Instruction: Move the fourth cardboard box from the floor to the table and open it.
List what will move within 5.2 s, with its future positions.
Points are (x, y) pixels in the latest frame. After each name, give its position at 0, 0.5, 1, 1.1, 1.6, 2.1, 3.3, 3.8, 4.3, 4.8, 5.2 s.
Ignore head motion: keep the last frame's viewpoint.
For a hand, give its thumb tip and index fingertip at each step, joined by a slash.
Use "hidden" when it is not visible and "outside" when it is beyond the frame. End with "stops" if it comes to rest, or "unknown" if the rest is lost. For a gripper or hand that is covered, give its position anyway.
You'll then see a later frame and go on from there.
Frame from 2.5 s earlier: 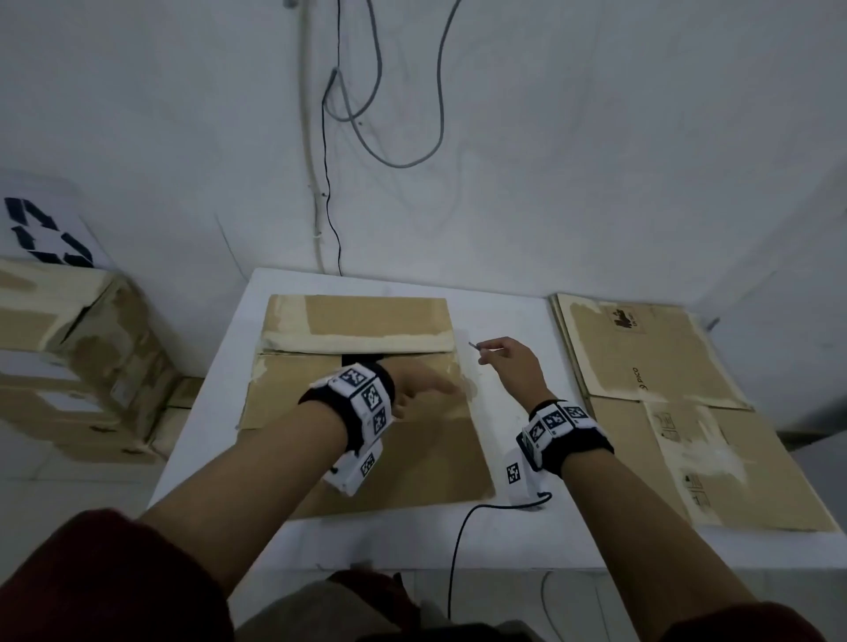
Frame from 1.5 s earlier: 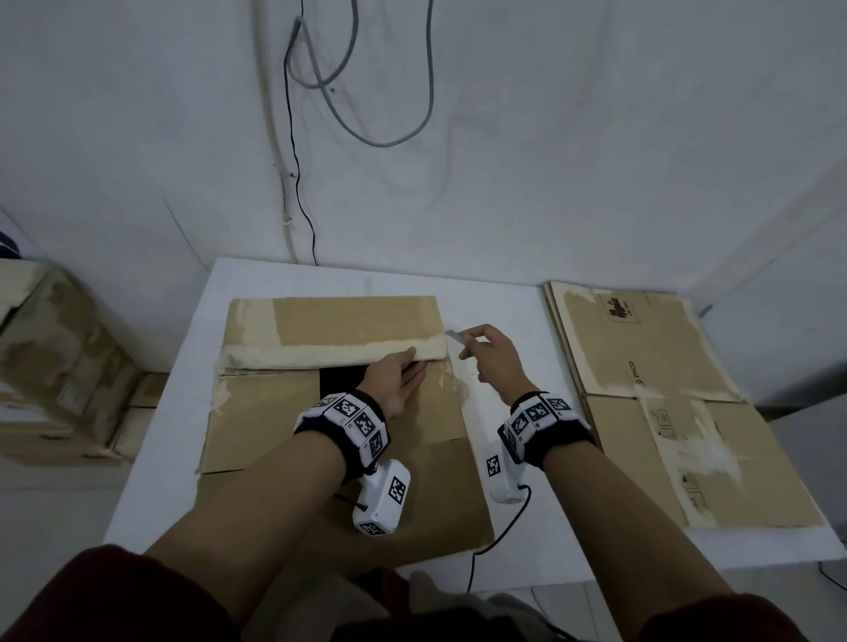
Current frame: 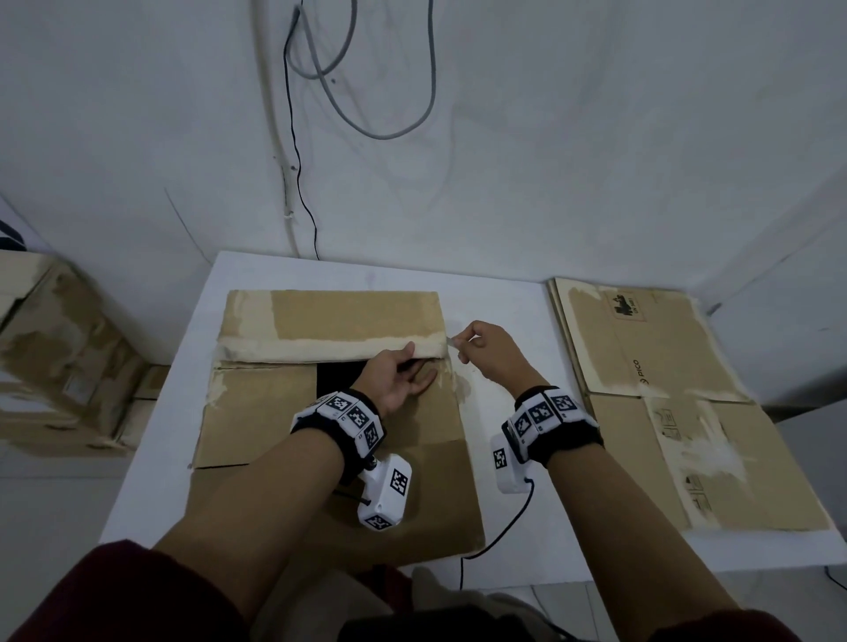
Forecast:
cardboard box with white label: (333, 410) (334, 404) (339, 396) (340, 385) (344, 393) (343, 381) (328, 376) (287, 334) (305, 366) (323, 369) (312, 365)
green-handled knife: (463, 343) (453, 352) (487, 427) stops
left hand: (419, 350)/(419, 344) (416, 323)/(417, 328) (384, 251)/(377, 262) (359, 265)/(345, 251) (321, 326)/(288, 279) (275, 292)/(246, 260) (201, 396)/(197, 397) (171, 346)/(193, 384) (135, 282)/(181, 293) (345, 324)/(250, 275) (254, 345)/(237, 378)
right hand: (456, 335)/(462, 345) (455, 346)/(459, 357) (504, 408)/(498, 406) (498, 383)/(500, 381) (355, 346)/(397, 271) (407, 285)/(415, 279) (377, 446)/(400, 424) (348, 308)/(365, 321) (373, 322)/(397, 337) (359, 329)/(379, 342) (350, 327)/(372, 327)

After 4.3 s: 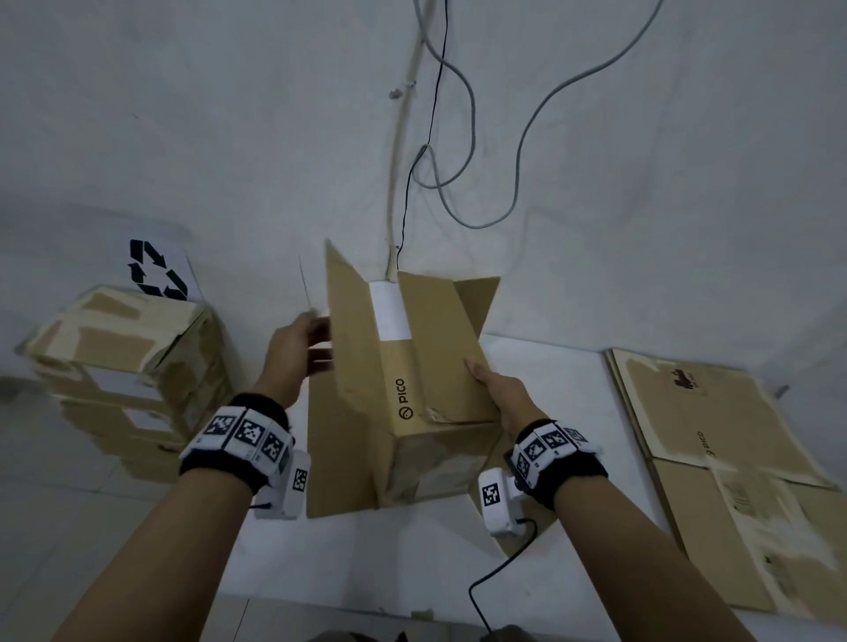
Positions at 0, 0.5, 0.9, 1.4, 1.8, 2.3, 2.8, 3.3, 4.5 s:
cardboard box with white label: (413, 390) (425, 395) (419, 390) (413, 389) (409, 425) (395, 467) (389, 470) (388, 471) (394, 459)
left hand: (318, 315)/(342, 325) (448, 359)/(377, 319) (386, 366)/(359, 396) (412, 384)/(384, 392) (384, 407)/(375, 426) (351, 459)/(313, 437) (375, 530)/(374, 490) (373, 509)/(369, 482) (384, 366)/(374, 349)
right hand: (465, 361)/(479, 379) (459, 363)/(467, 380) (452, 362)/(463, 367) (457, 324)/(462, 328) (407, 398)/(462, 367) (452, 452)/(486, 448) (410, 527)/(415, 493) (411, 506)/(422, 479) (429, 376)/(447, 359)

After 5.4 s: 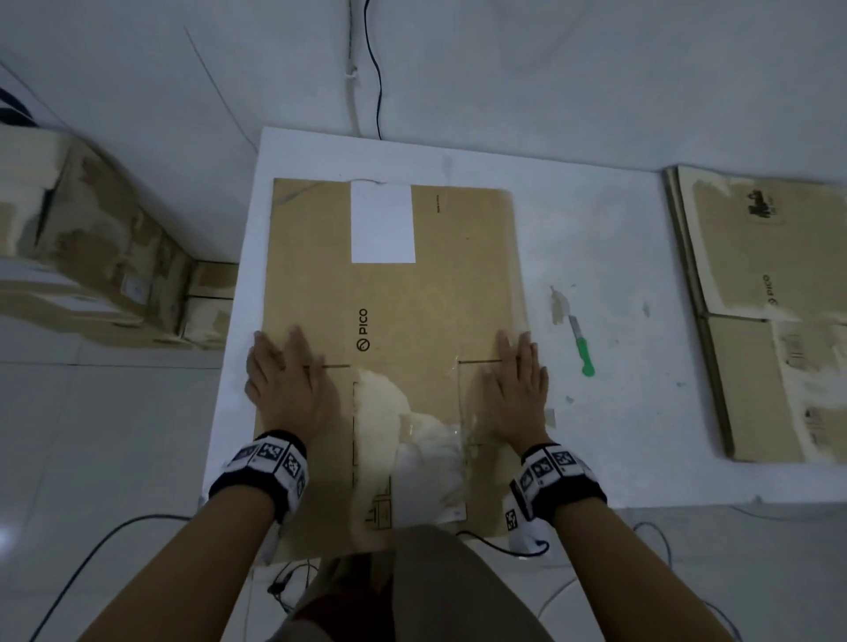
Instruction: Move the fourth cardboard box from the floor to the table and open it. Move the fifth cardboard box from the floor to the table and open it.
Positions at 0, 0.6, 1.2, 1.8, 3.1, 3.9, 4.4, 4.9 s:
cardboard box with white label: (394, 360) (412, 399) (665, 329) (818, 337) (779, 313) stops
left hand: (321, 360)/(292, 337) (300, 357)/(296, 350) (577, 249)/(576, 246) (756, 282)/(745, 279) unknown
right hand: (490, 370)/(506, 339) (544, 361)/(548, 352) outside/(834, 309) outside unknown

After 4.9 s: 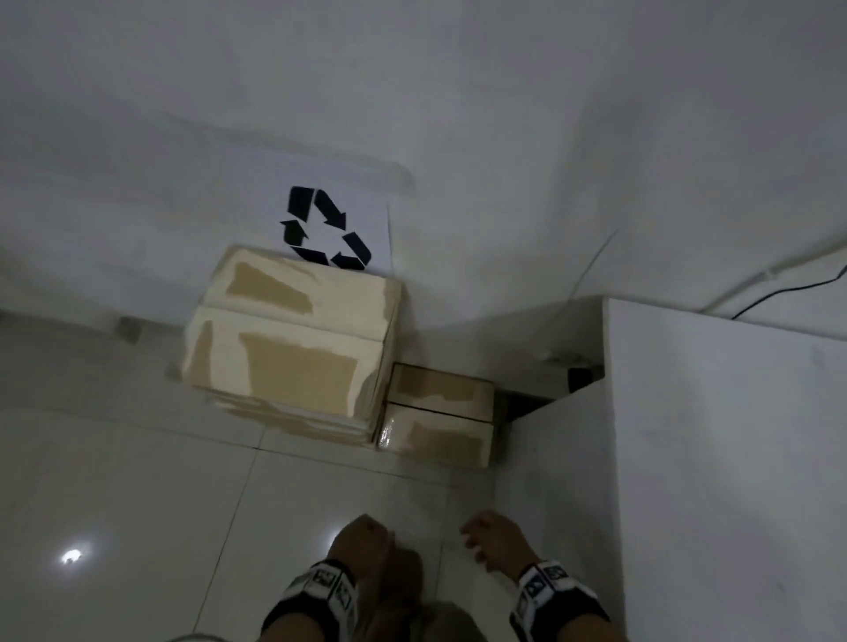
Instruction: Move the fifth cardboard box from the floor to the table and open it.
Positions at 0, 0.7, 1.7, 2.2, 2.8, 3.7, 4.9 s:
small taped cardboard box: (438, 414) (438, 412) (441, 523) (424, 560) outside outside outside
left hand: (380, 524)/(382, 526) (414, 432)/(389, 426) (399, 501)/(372, 509) (324, 512)/(313, 538) outside outside outside
right hand: (473, 532)/(468, 543) (466, 430)/(502, 433) (474, 537)/(508, 558) (513, 550)/(530, 562) outside outside outside

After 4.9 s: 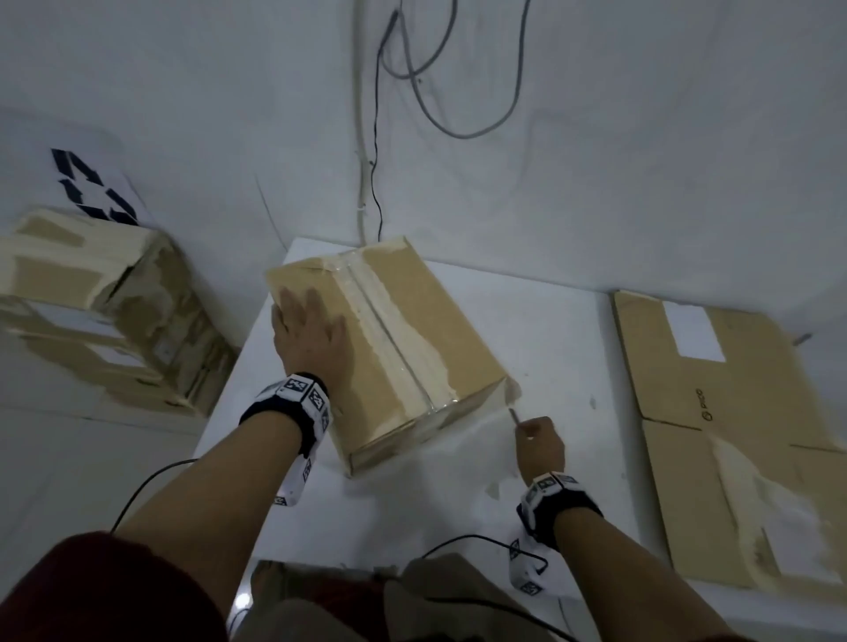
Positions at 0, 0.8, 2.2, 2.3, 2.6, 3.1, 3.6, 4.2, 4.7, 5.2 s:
green-handled knife: (521, 426) (358, 261) hidden hidden hidden (460, 390) (471, 404) (479, 427) (461, 428) (496, 445)
small taped cardboard box: (390, 351) (367, 352) (388, 346) (385, 347) (382, 350) (378, 341) (386, 344) (390, 346) (389, 344) (385, 352)
left hand: (336, 317)/(307, 290) (354, 300)/(341, 270) (344, 302)/(339, 275) (345, 300)/(340, 274) (366, 317)/(369, 306) (435, 384)/(429, 370) (444, 385)/(435, 374) (447, 389)/(434, 380) (449, 388)/(433, 377) (447, 425)/(425, 392)
right hand: (520, 425)/(521, 431) (361, 264)/(359, 267) (426, 372)/(413, 373) (436, 386)/(420, 389) (441, 404)/(430, 409) (452, 383)/(447, 387) (462, 396)/(456, 397) (466, 410)/(461, 409) (454, 413)/(455, 422) (493, 428)/(495, 438)

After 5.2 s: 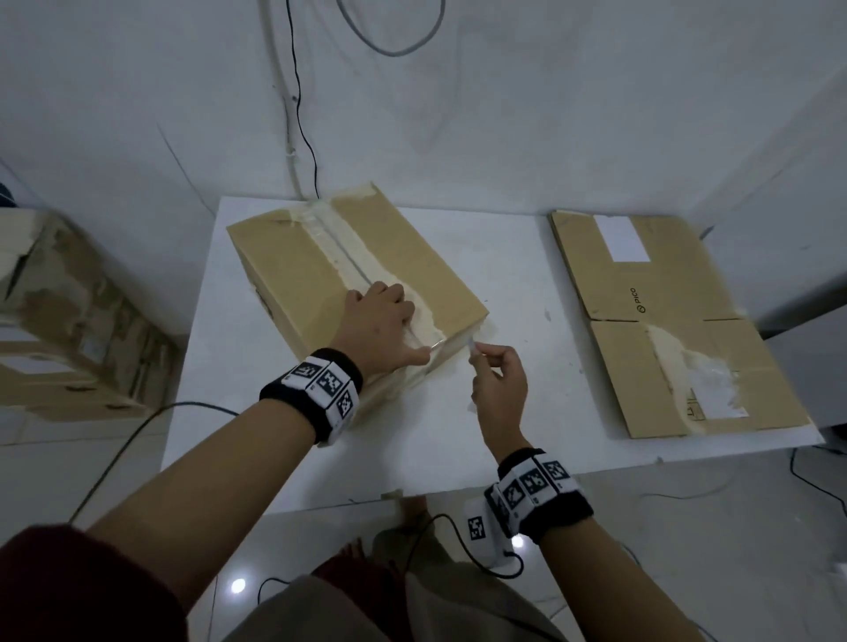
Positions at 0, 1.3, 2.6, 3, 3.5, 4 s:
green-handled knife: (479, 355) (419, 385) (394, 396) (361, 395) (364, 398) (439, 390)
small taped cardboard box: (355, 291) (322, 301) (323, 297) (321, 297) (320, 298) (327, 292)
left hand: (428, 349)/(401, 324) (327, 359)/(334, 377) (340, 325)/(285, 308) (334, 325)/(284, 308) (333, 328)/(285, 307) (366, 326)/(340, 321)
right hand: (472, 342)/(475, 351) (406, 372)/(404, 345) (378, 388)/(373, 378) (346, 387)/(343, 386) (356, 386)/(349, 395) (425, 372)/(425, 367)

